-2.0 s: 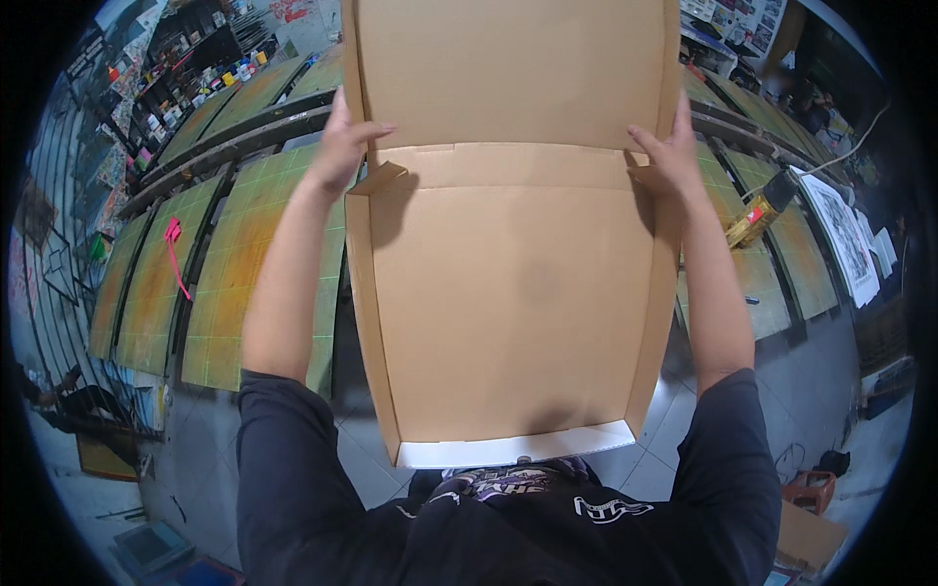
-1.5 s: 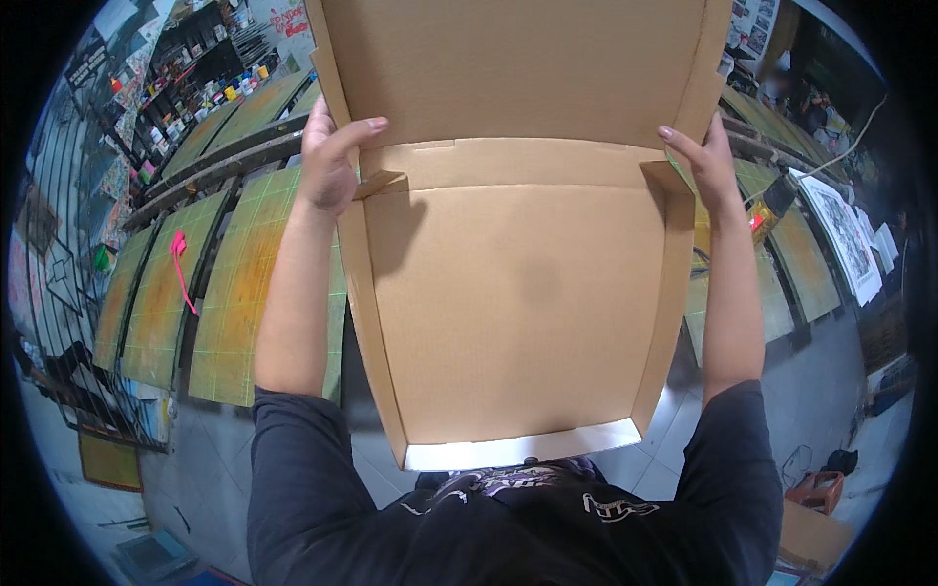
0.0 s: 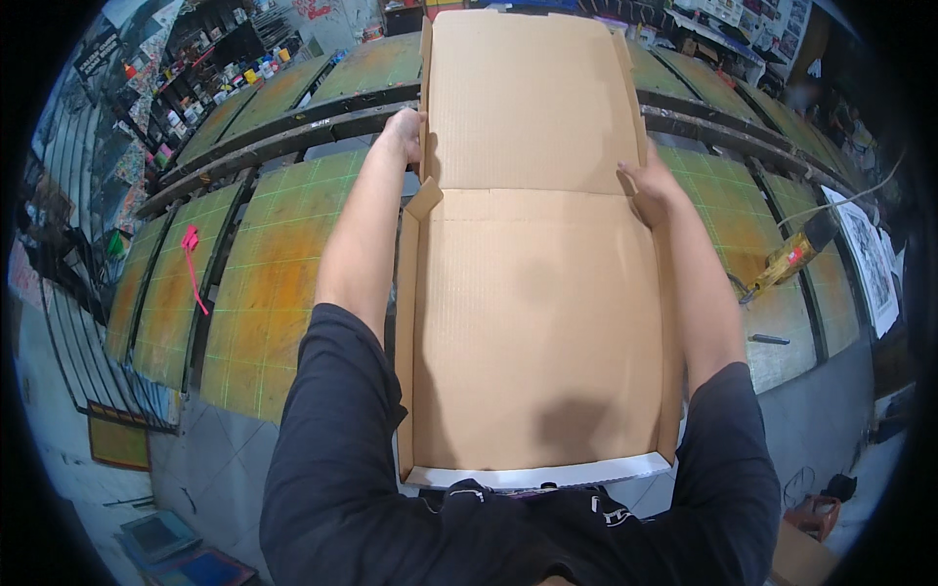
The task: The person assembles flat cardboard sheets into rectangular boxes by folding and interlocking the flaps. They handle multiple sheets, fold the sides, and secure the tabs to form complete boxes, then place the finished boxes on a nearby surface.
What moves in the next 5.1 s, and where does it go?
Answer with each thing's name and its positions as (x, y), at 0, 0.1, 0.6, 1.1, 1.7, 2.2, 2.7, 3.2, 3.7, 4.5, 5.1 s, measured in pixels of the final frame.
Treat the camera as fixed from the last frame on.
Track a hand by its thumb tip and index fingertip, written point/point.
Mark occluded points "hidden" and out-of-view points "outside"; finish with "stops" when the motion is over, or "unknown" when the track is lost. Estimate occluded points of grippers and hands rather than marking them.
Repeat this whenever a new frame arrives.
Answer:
brown and white cardboard box: (536, 264) (530, 265) (534, 253) (541, 256) (551, 254) (549, 264) (544, 248) (545, 246) (547, 247) (554, 263) (556, 264)
left hand: (429, 109)/(445, 116) (417, 107)/(429, 115) (416, 177)/(401, 168) (451, 225)/(456, 225) (462, 220)/(466, 222) (565, 217)/(574, 186) (628, 226)/(625, 227) (634, 222)/(632, 220) (627, 207)/(619, 201) (679, 239)/(660, 210) (669, 237)/(664, 213)
right hand: (619, 159)/(633, 133) (616, 149)/(626, 134) (637, 139)/(627, 130) (653, 162)/(647, 144) (636, 120)/(641, 109) (645, 142)/(646, 130) (641, 156)/(646, 141) (640, 147)/(640, 141) (645, 150)/(642, 135) (639, 162)/(637, 161) (639, 189)/(644, 199)

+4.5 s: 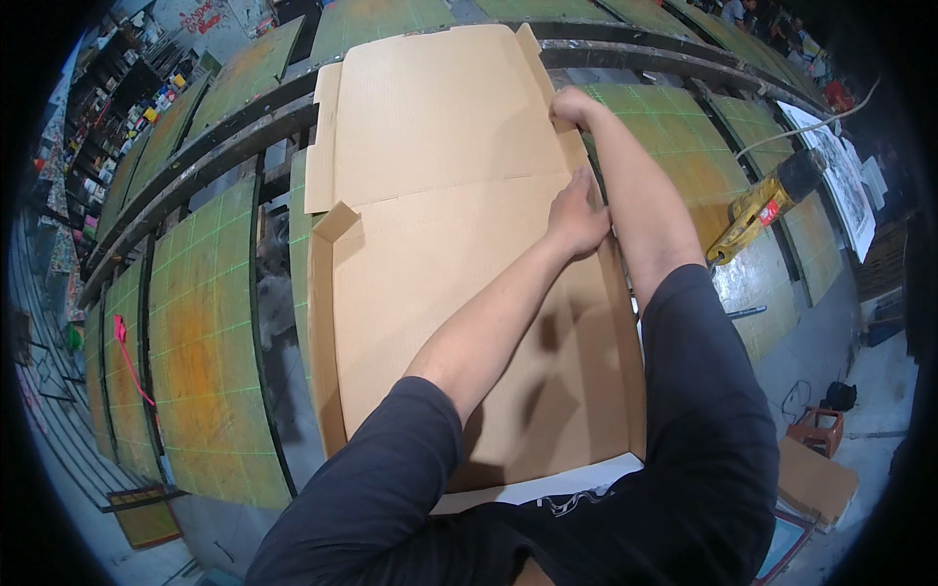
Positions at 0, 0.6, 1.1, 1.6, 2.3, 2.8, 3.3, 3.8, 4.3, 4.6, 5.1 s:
brown and white cardboard box: (462, 261) (460, 267) (469, 281) (463, 283) (458, 277) (456, 290) (457, 286) (451, 274) (444, 256) stops
left hand: (612, 208)/(582, 171) (597, 210)/(587, 176) (328, 223)/(316, 225) (324, 204)/(323, 215) (321, 215)/(306, 221) (341, 238)/(347, 232) (305, 173)/(296, 178) (303, 174)/(296, 152) (286, 191)/(304, 179) (253, 155)/(285, 136) (271, 172)/(280, 142)
right hand: (549, 111)/(548, 109) (549, 151)/(561, 158) (590, 169)/(594, 161) (579, 165)/(585, 169) (574, 165)/(580, 161) (558, 193)/(542, 185) (557, 193)/(541, 188) (549, 193)/(543, 189) (580, 135)/(578, 125) (563, 92)/(574, 63) (550, 125)/(580, 85)

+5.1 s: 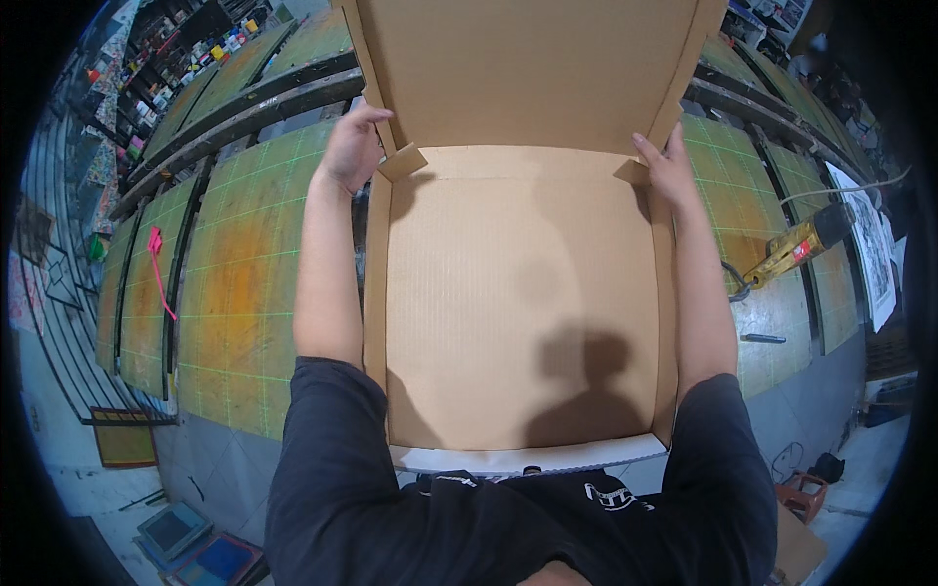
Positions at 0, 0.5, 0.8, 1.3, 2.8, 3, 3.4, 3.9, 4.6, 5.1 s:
brown and white cardboard box: (522, 220) (514, 227) (513, 233) (505, 252) (505, 250) (499, 253) (499, 243) (499, 227) (492, 212) (498, 209)
left hand: (390, 108)/(395, 87) (400, 165)/(382, 157) (382, 166)/(369, 167) (364, 164)/(358, 160) (378, 132)/(383, 117) (376, 151)/(380, 149) (374, 149)/(375, 139) (347, 112)/(342, 99) (330, 133)/(326, 117) (353, 164)/(359, 160)
right hand: (633, 134)/(662, 106) (638, 146)/(646, 123) (634, 131)/(633, 117) (621, 131)/(633, 125) (620, 126)/(623, 129) (610, 136)/(614, 137) (599, 128)/(597, 124) (637, 104)/(637, 88) (639, 105)/(639, 89) (629, 121)/(630, 110)

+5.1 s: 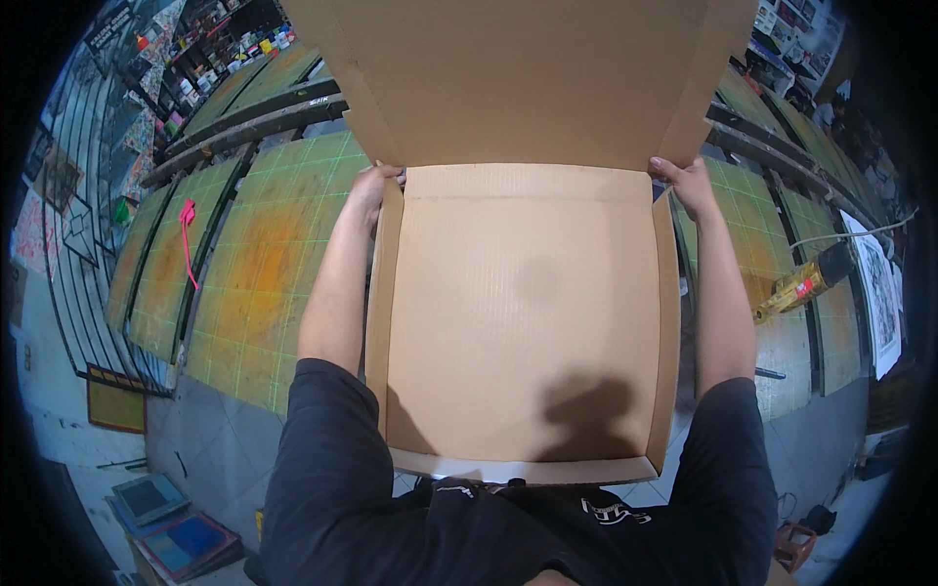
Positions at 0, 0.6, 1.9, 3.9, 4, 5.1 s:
brown and white cardboard box: (526, 227) (525, 237) (519, 245) (520, 265) (519, 266) (513, 276)
left hand: (398, 169)/(403, 166) (388, 175)/(390, 167) (397, 192)/(392, 184) (406, 209)/(401, 201) (405, 209)/(399, 202) (425, 214)/(426, 210)
right hand: (652, 158)/(654, 148) (650, 169)/(654, 161) (640, 176)/(640, 171) (628, 183)/(630, 171) (632, 175)/(636, 162) (619, 188)/(634, 174)

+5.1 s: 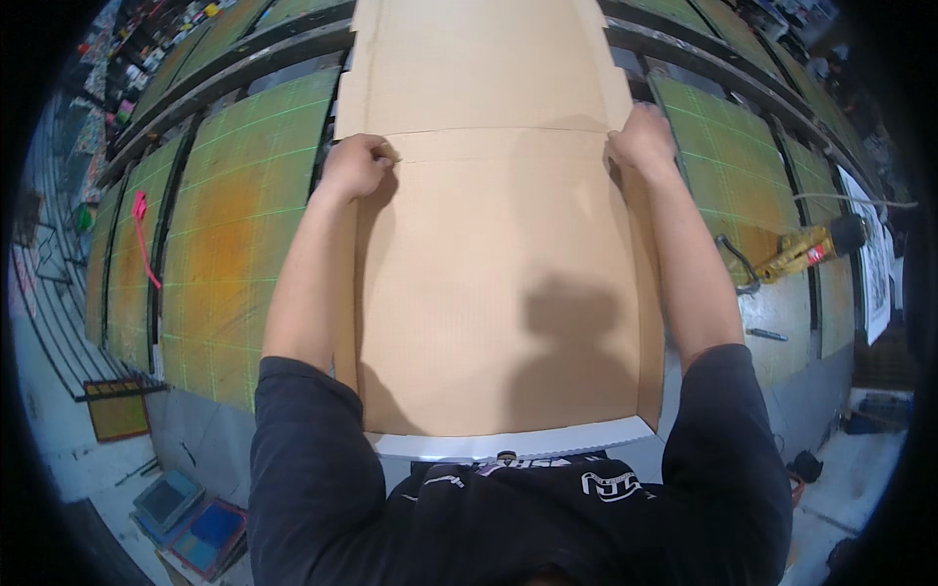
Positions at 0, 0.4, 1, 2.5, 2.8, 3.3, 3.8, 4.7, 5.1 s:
brown and white cardboard box: (495, 227) (497, 232) (499, 220) (494, 182) (499, 186) (510, 197) (515, 187) (515, 205) (517, 203)
left hand: (388, 162)/(390, 157) (388, 161)/(390, 159) (380, 118)/(379, 130) (317, 96)/(345, 76) (308, 37)/(343, 26) (308, 22)/outside (363, 117)/(353, 61) (380, 127)/(381, 133) (350, 107)/(366, 100)
right hand: (616, 125)/(633, 110) (622, 150)/(609, 140) (607, 162)/(598, 151) (656, 121)/(649, 105) (688, 79)/(682, 51) (708, 61)/(707, 46) (685, 94)/(685, 63) (660, 112)/(669, 98) (659, 106)/(666, 91)

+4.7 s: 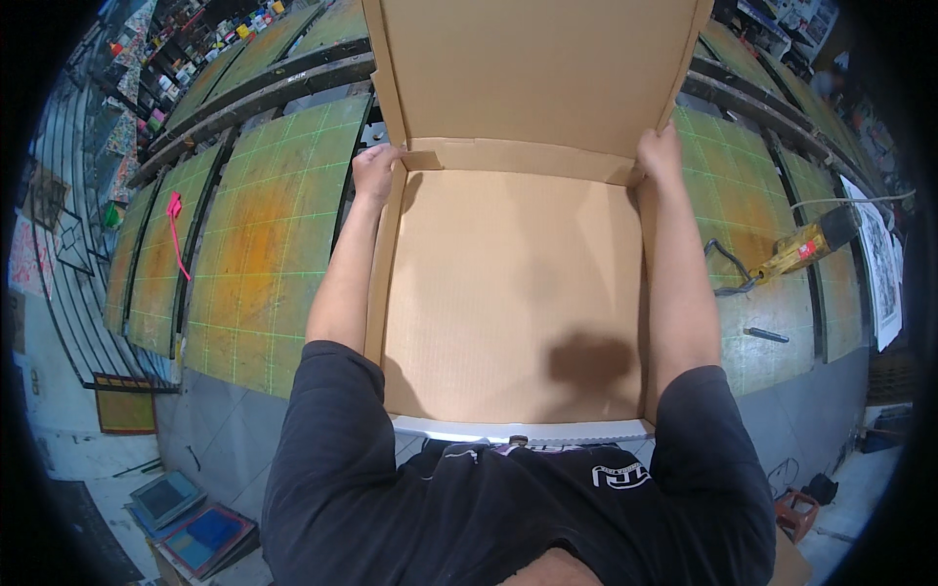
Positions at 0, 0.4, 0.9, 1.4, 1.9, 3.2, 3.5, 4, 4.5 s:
brown and white cardboard box: (520, 217) (522, 215) (515, 216) (526, 205) (523, 208) (518, 272) (521, 309) (513, 323) (521, 319)
left hand: (403, 148)/(404, 153) (378, 129)/(391, 124) (378, 137)/(399, 136) (374, 130)/(392, 132) (380, 114)/(390, 108) (373, 162)/(392, 157) (369, 283)/(376, 260) (358, 342)/(372, 302) (396, 365)/(394, 336)
right hand: (648, 128)/(657, 116) (645, 122)/(652, 109) (634, 138)/(643, 116) (646, 166)/(643, 162) (650, 153)/(643, 140) (710, 208)/(674, 181) (679, 281)/(681, 250) (706, 318)/(683, 305) (697, 315)/(676, 315)

